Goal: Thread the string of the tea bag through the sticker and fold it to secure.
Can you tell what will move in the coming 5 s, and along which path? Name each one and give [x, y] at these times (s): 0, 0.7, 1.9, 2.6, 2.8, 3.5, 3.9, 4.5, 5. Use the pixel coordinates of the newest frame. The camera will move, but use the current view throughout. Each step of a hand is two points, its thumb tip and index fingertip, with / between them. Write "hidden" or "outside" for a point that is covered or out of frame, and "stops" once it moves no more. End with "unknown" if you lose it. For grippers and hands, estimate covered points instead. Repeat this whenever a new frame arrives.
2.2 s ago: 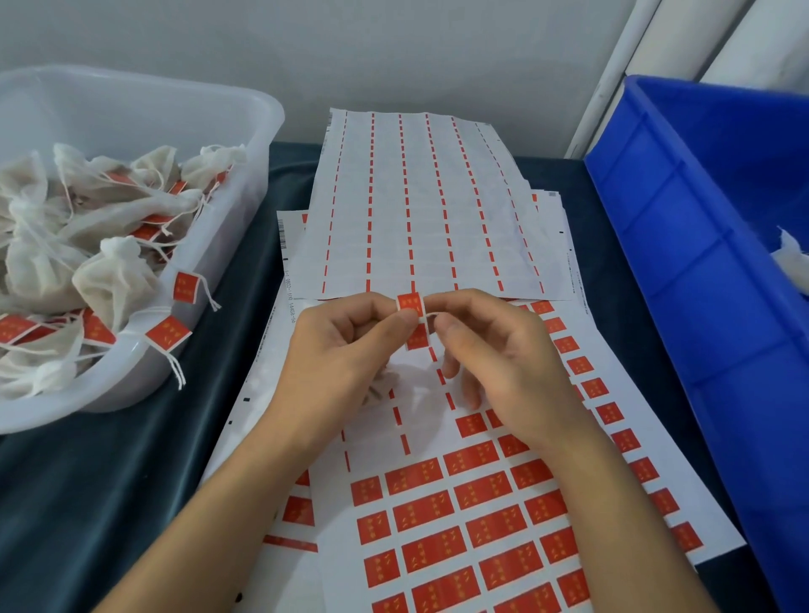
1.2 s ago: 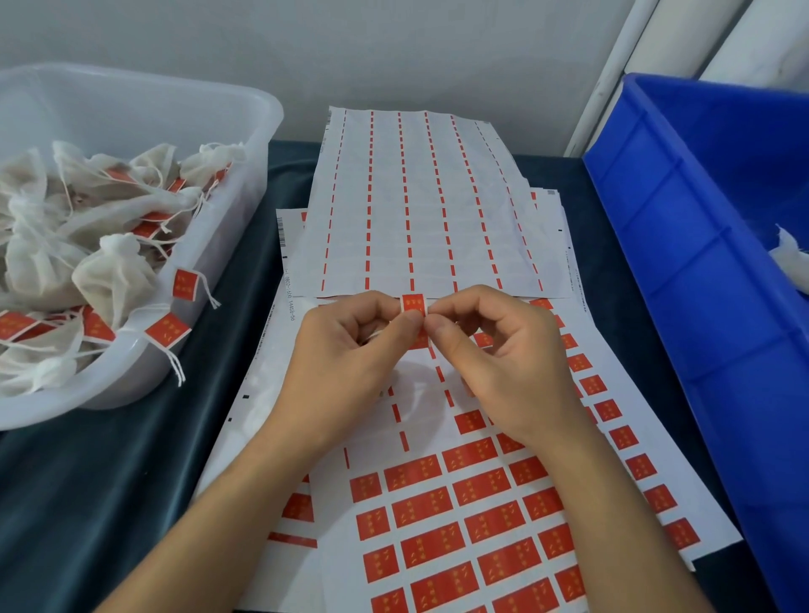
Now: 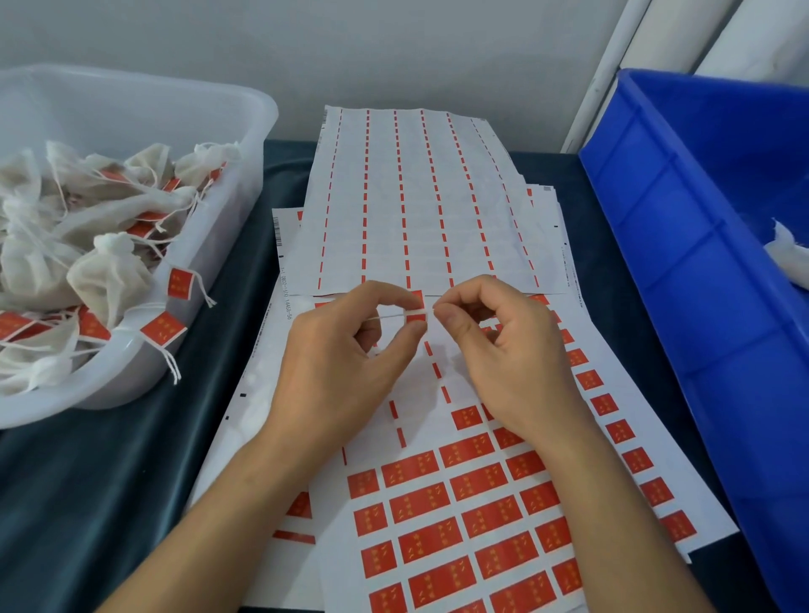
red label sticker: [416, 308] [414, 315] [427, 332] [425, 332] [422, 331] [424, 323] [424, 332] stops
left hand: [426, 322]/[419, 301] [393, 289]/[421, 310] [415, 313]/[422, 318] [414, 313]/[421, 321] [413, 313]/[420, 321] [412, 313]/[414, 330] [414, 320]/[417, 332] stops
right hand: [436, 304]/[437, 304] [439, 301]/[436, 300] [437, 302]/[434, 308] [436, 302]/[433, 308] [428, 317]/[421, 303] [425, 324]/[420, 303] [429, 318]/[424, 325] stops

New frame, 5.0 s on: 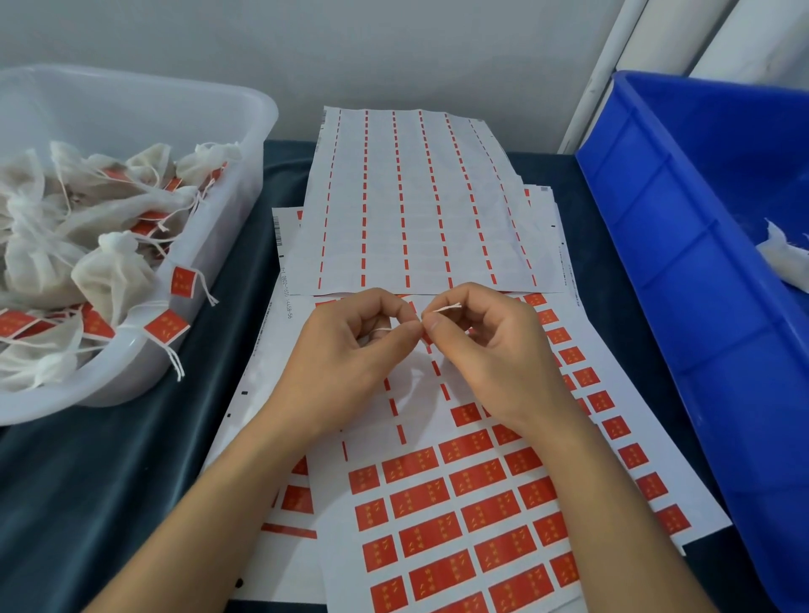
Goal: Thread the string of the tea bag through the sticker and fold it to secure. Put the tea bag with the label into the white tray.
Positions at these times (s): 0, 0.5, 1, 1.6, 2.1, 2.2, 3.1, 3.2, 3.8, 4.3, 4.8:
red label sticker: [422, 329] hidden hidden hidden [361, 308] hidden hidden hidden [99, 233] stops
white drawstring tea bag: hidden hidden hidden hidden [325, 341] [272, 295] hidden hidden outside stops
left hand: [415, 318]/[419, 331] [414, 318]/[417, 331] [415, 317]/[419, 327] [407, 336]/[395, 312] [345, 297]/[332, 304] [303, 260]/[297, 265] [26, 170]/[45, 157] [97, 165]/[107, 144] [448, 404]/[444, 334] [484, 385]/[487, 334] [567, 430]/[560, 386]
right hand: [428, 314]/[422, 317] [427, 315]/[422, 318] [429, 312]/[425, 316] [433, 304]/[435, 305] [361, 288]/[344, 311] [305, 234]/[289, 285] [30, 117]/[18, 113] [95, 115]/[81, 115] [441, 343]/[439, 323] [496, 306]/[491, 291] [808, 298]/[787, 289]

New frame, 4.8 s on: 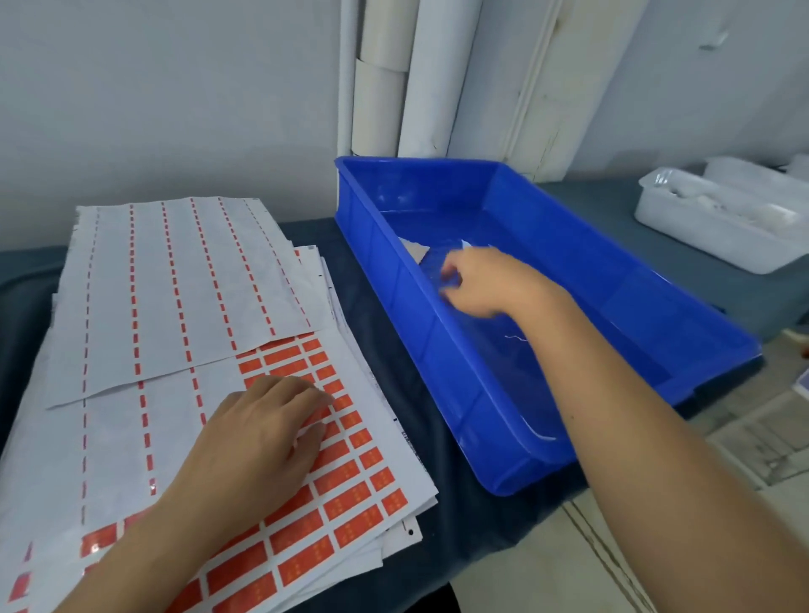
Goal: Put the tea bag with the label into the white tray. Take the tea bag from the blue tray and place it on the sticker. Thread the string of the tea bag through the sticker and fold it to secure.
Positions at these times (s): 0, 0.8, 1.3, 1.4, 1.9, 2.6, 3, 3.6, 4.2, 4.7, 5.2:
white drawstring tea bag: hidden [443, 284] [292, 231] [218, 301] [173, 401] [172, 408] [165, 396] [172, 401] [175, 401] [140, 396] [165, 406]
left hand: [328, 432]/[331, 401] [326, 432]/[328, 406] [250, 353]/[241, 313] [216, 339]/[173, 282] [174, 375]/[173, 379] [174, 369]/[201, 376] [147, 367]/[193, 382] [179, 375]/[193, 392] [176, 375]/[204, 399] [148, 352]/[184, 369] [194, 384]/[204, 389]
right hand: [451, 292]/[446, 289] [447, 282]/[463, 296] [300, 197]/[310, 218] [228, 250]/[241, 268] [188, 359]/[187, 362] [215, 309]/[230, 317] [232, 287]/[245, 300] [223, 301]/[231, 309] [229, 301]/[242, 311] [152, 356]/[171, 366] [165, 351]/[175, 364]

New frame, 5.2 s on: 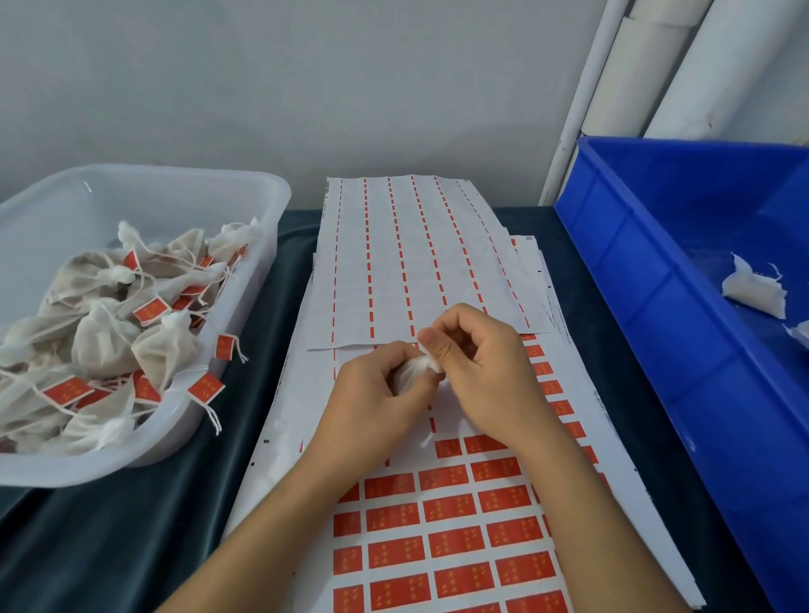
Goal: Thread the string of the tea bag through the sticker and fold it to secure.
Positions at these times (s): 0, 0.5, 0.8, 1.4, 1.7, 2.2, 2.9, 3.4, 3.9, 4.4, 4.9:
white drawstring tea bag: [410, 379] [411, 380] [407, 372] [398, 360] [394, 356] [395, 354] [391, 361] [407, 370] [399, 364] [395, 361] [395, 355]
left hand: [432, 363]/[441, 372] [433, 366]/[437, 370] [422, 353]/[427, 360] [413, 334]/[422, 337] [409, 333]/[418, 346] [410, 329]/[421, 339] [413, 343]/[423, 359] [418, 334]/[435, 370] [407, 329]/[426, 362] [408, 334]/[430, 350] [417, 332]/[425, 349]
right hand: [425, 327]/[426, 341] [423, 329]/[428, 343] [423, 330]/[422, 344] [421, 328]/[417, 341] [418, 334]/[416, 346] [414, 336]/[417, 354] [415, 341]/[414, 338] [425, 330]/[431, 325] [424, 347]/[417, 332] [417, 352]/[418, 336] [422, 343]/[425, 344]

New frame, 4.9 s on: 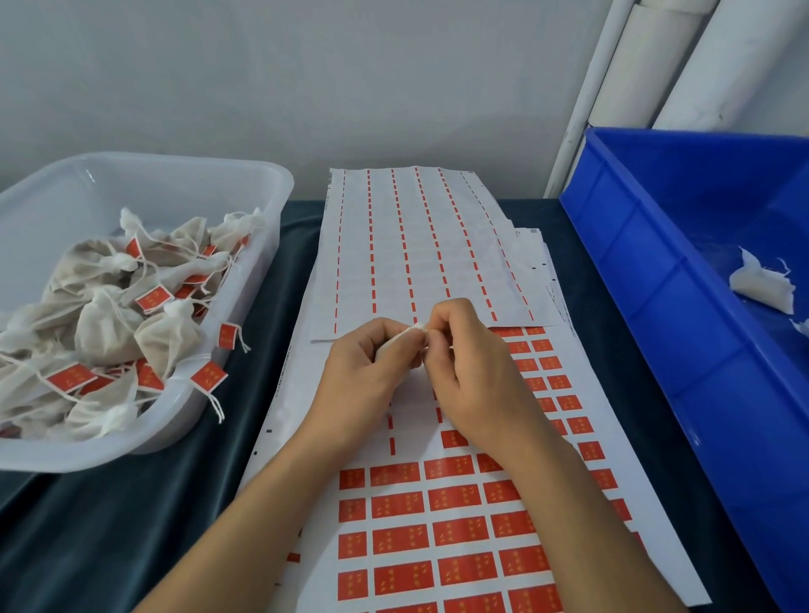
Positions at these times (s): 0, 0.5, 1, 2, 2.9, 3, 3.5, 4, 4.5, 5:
white drawstring tea bag: [398, 346] [418, 354] [410, 371] [392, 382] [392, 380] [392, 379] [414, 396] [419, 400] stops
left hand: [420, 323]/[428, 341] [417, 329]/[438, 344] [424, 338]/[437, 349] [383, 321]/[401, 333] [392, 319]/[406, 328] [392, 317]/[406, 325] [418, 326]/[430, 338] stops
right hand: [425, 334]/[428, 335] [456, 321]/[463, 320] [458, 314]/[455, 312] [465, 315]/[456, 307] [450, 340]/[469, 357] [433, 392]/[471, 408] [412, 424]/[452, 402] [421, 421]/[451, 410] [422, 416]/[444, 430] [424, 425]/[435, 427]

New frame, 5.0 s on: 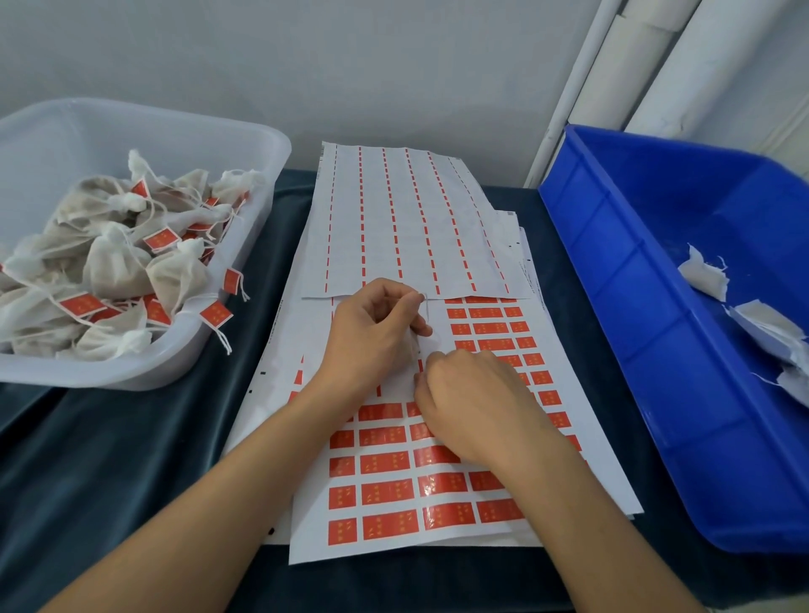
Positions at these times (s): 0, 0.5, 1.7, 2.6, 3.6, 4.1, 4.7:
right hand: [410, 375]/[419, 379] [431, 369]/[444, 393] [414, 376]/[446, 369] [410, 388]/[443, 375] [427, 372]/[447, 375] [415, 365]/[444, 370] [419, 373]/[436, 391]

